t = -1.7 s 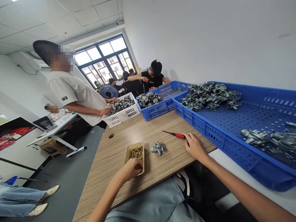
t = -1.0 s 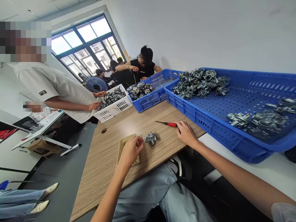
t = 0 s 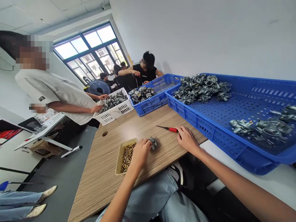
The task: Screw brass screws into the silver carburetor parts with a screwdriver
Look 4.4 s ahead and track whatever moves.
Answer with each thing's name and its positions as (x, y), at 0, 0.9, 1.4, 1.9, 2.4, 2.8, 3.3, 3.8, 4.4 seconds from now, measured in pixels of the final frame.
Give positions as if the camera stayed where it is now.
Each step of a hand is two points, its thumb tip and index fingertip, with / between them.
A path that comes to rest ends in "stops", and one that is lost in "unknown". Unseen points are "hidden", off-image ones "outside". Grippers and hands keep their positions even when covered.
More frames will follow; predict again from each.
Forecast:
red-handled screwdriver: (170, 129) (170, 129) (170, 129) (170, 129) (170, 124) (172, 131) (167, 141) stops
left hand: (151, 145)/(152, 146) (152, 145)/(154, 138) (159, 148)/(155, 139) (155, 147)/(151, 137) stops
right hand: (179, 134)/(174, 128) (179, 134)/(174, 129) (179, 134)/(175, 129) (177, 134)/(174, 127) (173, 126)/(173, 126) (180, 131)/(172, 131) (175, 139)/(167, 141) stops

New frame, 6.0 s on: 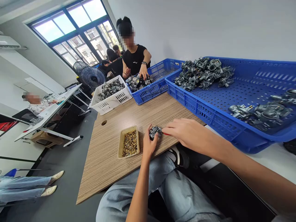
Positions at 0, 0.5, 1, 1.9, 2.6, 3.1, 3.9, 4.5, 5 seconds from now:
red-handled screwdriver: (166, 133) (166, 132) (167, 128) (170, 123) (170, 122) (168, 126) (166, 128) stops
right hand: (176, 133)/(165, 135) (176, 132)/(165, 133) (177, 127)/(168, 128) (178, 121)/(171, 122) (179, 119)/(172, 121) (176, 124)/(171, 127) (168, 129)/(171, 128) (174, 130)/(169, 130) (168, 132)/(167, 128)

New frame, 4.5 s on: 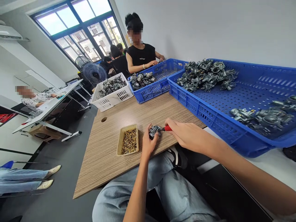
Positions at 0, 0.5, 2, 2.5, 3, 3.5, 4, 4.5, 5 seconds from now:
right hand: (175, 130)/(170, 130) (169, 132)/(168, 128) (171, 130)/(170, 126) (173, 130)/(169, 127) (171, 130)/(170, 126) (170, 129)/(173, 124) (170, 129)/(172, 125) (171, 130)/(170, 128) (172, 129)/(171, 126)

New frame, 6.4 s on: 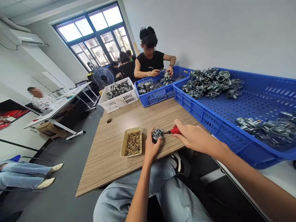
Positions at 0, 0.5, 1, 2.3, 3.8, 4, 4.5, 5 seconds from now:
right hand: (176, 133)/(176, 130) (176, 133)/(175, 130) (174, 132)/(175, 130) (178, 130)/(173, 131) (176, 128)/(180, 130) (176, 127)/(183, 132) (173, 128)/(181, 133) (174, 133)/(176, 130)

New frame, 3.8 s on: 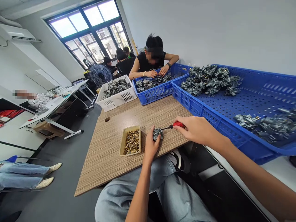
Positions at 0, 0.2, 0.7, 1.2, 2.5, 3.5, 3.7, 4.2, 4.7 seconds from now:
red-handled screwdriver: (173, 126) (174, 129) (172, 129) (172, 130) stops
right hand: (176, 126)/(179, 127) (175, 125)/(182, 129) (172, 126)/(180, 130) (173, 131)/(176, 128) (175, 132)/(175, 129) (173, 131)/(174, 128) (175, 133)/(173, 130) (173, 131)/(174, 128) (179, 132)/(175, 130)

